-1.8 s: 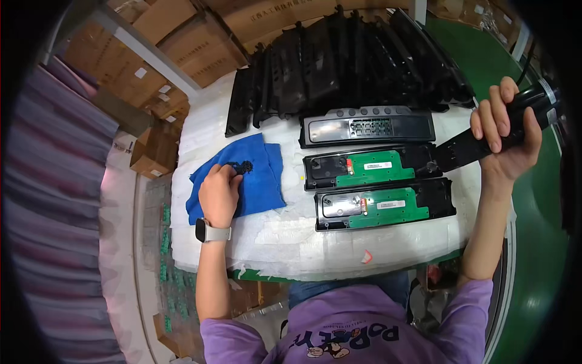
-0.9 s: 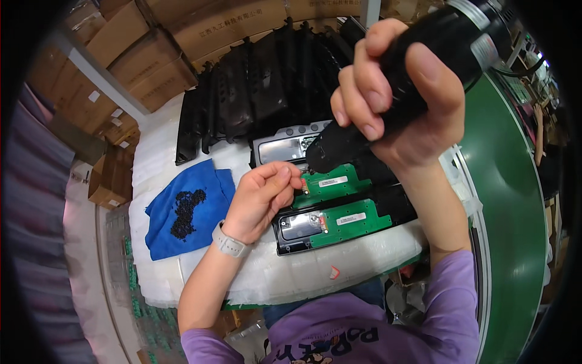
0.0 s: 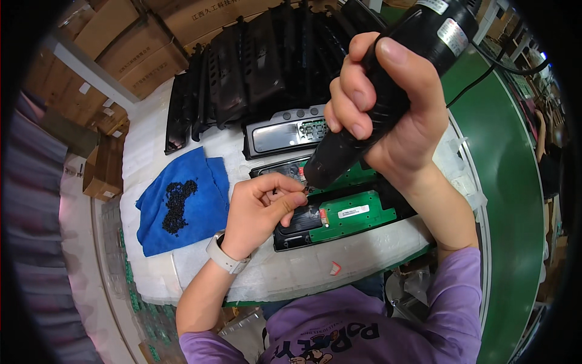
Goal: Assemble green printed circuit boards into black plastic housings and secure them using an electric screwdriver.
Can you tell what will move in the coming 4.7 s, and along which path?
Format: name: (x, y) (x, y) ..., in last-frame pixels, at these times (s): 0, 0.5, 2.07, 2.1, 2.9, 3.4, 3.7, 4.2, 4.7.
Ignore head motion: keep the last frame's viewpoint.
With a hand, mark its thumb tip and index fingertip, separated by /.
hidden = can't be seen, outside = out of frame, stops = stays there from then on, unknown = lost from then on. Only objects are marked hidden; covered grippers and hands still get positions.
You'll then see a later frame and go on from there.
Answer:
black electric screwdriver: (391, 86) (370, 82) (390, 87) (386, 88) (341, 133) (315, 163) (394, 102) (401, 105) (387, 92)
left hand: (301, 196)/(303, 191) (264, 159)/(274, 160) (287, 185)/(290, 174) (288, 186)/(291, 175) (249, 152)/(262, 152) (271, 165)/(280, 151) (268, 167)/(269, 161) (281, 176)/(282, 181) (258, 159)/(272, 158)
right hand: (390, 39)/(346, 48) (331, 82)/(320, 79) (393, 38)/(345, 40) (387, 37)/(341, 42) (273, 188)/(278, 161) (260, 228)/(255, 185) (402, 84)/(346, 75) (437, 65)/(372, 54) (348, 97)/(345, 109)

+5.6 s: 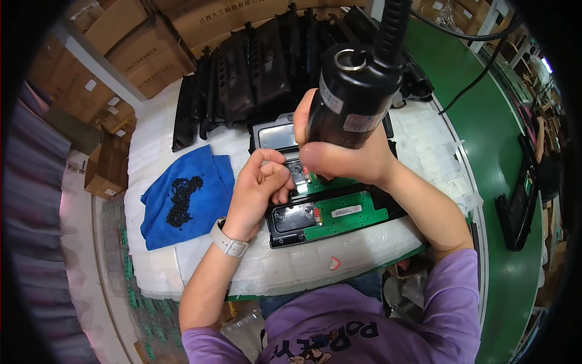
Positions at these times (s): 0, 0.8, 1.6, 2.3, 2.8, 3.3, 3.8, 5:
black electric screwdriver: (347, 109) (405, 97) (389, 103) (368, 79) (348, 87) (419, 95) (410, 106) (383, 164)
left hand: (285, 168)/(284, 162) (295, 180)/(293, 178) (299, 193)/(295, 183) (180, 206)/(173, 203) (190, 180)/(193, 184) (290, 166)/(296, 164) (290, 174)/(295, 168) (288, 178)/(289, 171)
right hand: (303, 159)/(303, 138) (440, 62)/(398, 55) (412, 61)/(379, 65) (333, 87)/(334, 88) (308, 116)/(322, 120) (451, 60)/(414, 48) (447, 68)/(408, 56) (315, 205)/(330, 171)

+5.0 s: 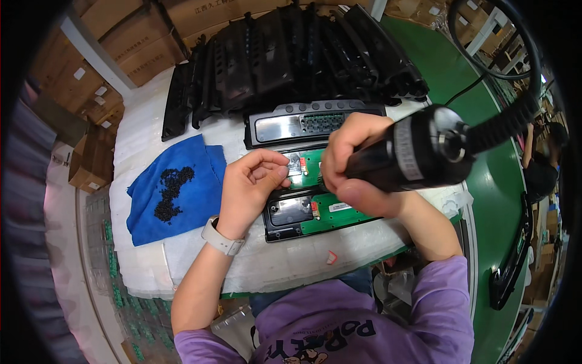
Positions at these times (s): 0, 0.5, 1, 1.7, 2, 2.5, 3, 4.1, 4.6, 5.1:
black electric screwdriver: (396, 157) (413, 146) (427, 130) (425, 105) (419, 105) (423, 107) (408, 105) (417, 135) (434, 103) (422, 94)
left hand: (286, 170)/(287, 163) (284, 164)/(287, 154) (306, 185)/(310, 173) (285, 174)/(290, 166) (279, 167)/(284, 159) (275, 158)/(285, 164) (282, 166)/(283, 160) (312, 195)/(313, 181) (258, 177)/(242, 152) (173, 184)/(168, 183)
right hand: (327, 195)/(341, 161) (372, 172)/(359, 136) (470, 104)/(443, 92) (399, 101)/(387, 92) (378, 114)/(379, 106) (390, 111)/(384, 101) (370, 118)/(372, 112) (459, 111)/(430, 97) (428, 82)/(408, 81) (396, 85)/(389, 86)

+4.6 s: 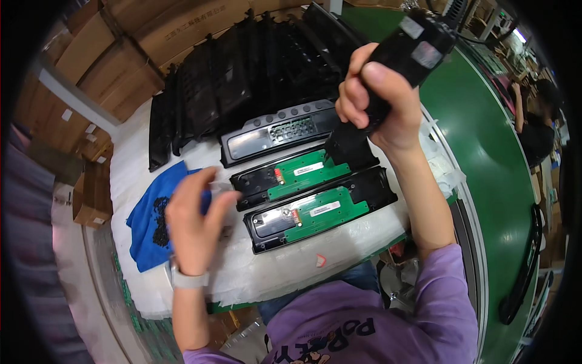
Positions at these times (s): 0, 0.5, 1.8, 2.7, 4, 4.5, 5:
black electric screwdriver: (387, 86) (372, 80) (418, 102) (391, 106) (407, 119) (397, 126) (424, 102)
left hand: (233, 195)/(214, 174) (162, 213)/(158, 213) (284, 181)/(288, 178) (272, 172)/(273, 172) (284, 181)/(285, 179) (299, 197)/(298, 190) (297, 197)/(289, 174)
right hand: (373, 65)/(354, 69) (340, 78)/(337, 80) (437, 85)/(391, 69) (346, 137)/(340, 117) (452, 95)/(410, 82) (438, 95)/(405, 81) (416, 99)/(390, 92)

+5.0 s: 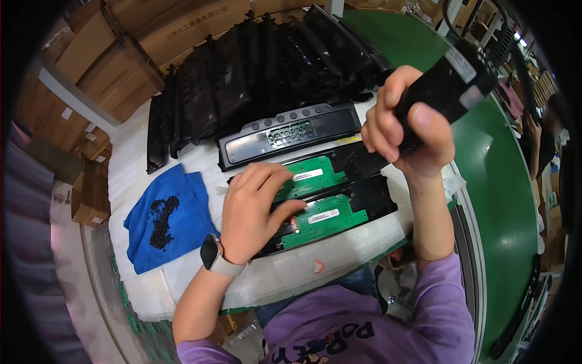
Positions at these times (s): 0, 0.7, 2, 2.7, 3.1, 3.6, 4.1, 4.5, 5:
black electric screwdriver: (426, 109) (405, 110) (478, 147) (457, 145) (449, 151) (434, 142) (424, 140) (414, 160) (398, 162)
black housing with green circuit board: (304, 177) (304, 177) (294, 134) (301, 169) stops
left hand: (296, 201)/(289, 178) (291, 204)/(284, 190) (284, 162)/(279, 153) (297, 238)/(304, 221) (212, 212)/(212, 201) (155, 219)/(154, 219) (196, 182)/(206, 183) (270, 198)/(283, 197) (278, 209)/(286, 202)
right hand: (417, 106)/(392, 98) (364, 135)/(366, 119) (520, 170)/(495, 137) (510, 169)/(485, 125) (510, 163)/(483, 119) (484, 150)/(448, 115) (471, 143)/(423, 108) (496, 155)/(442, 105) (464, 156)/(407, 118)

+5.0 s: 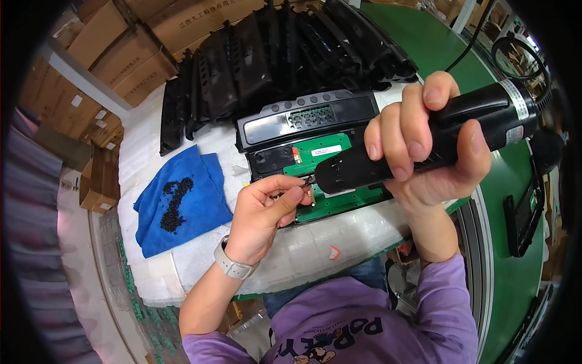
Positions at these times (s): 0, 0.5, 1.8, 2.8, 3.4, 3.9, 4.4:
black electric screwdriver: (427, 138) (426, 137) (330, 106) (396, 129) (391, 126) (406, 109) (372, 107)
left hand: (298, 190)/(306, 184) (300, 191)/(307, 185) (278, 176)/(287, 172) (300, 205)/(300, 199) (305, 213)/(307, 206) (276, 175)/(289, 193) (276, 175)/(288, 192)
right hand: (487, 135)/(436, 96) (481, 118)/(433, 89) (276, 150)/(290, 138) (435, 84)/(403, 83) (418, 75)/(392, 77) (371, 111)/(359, 102) (316, 144)/(332, 131)

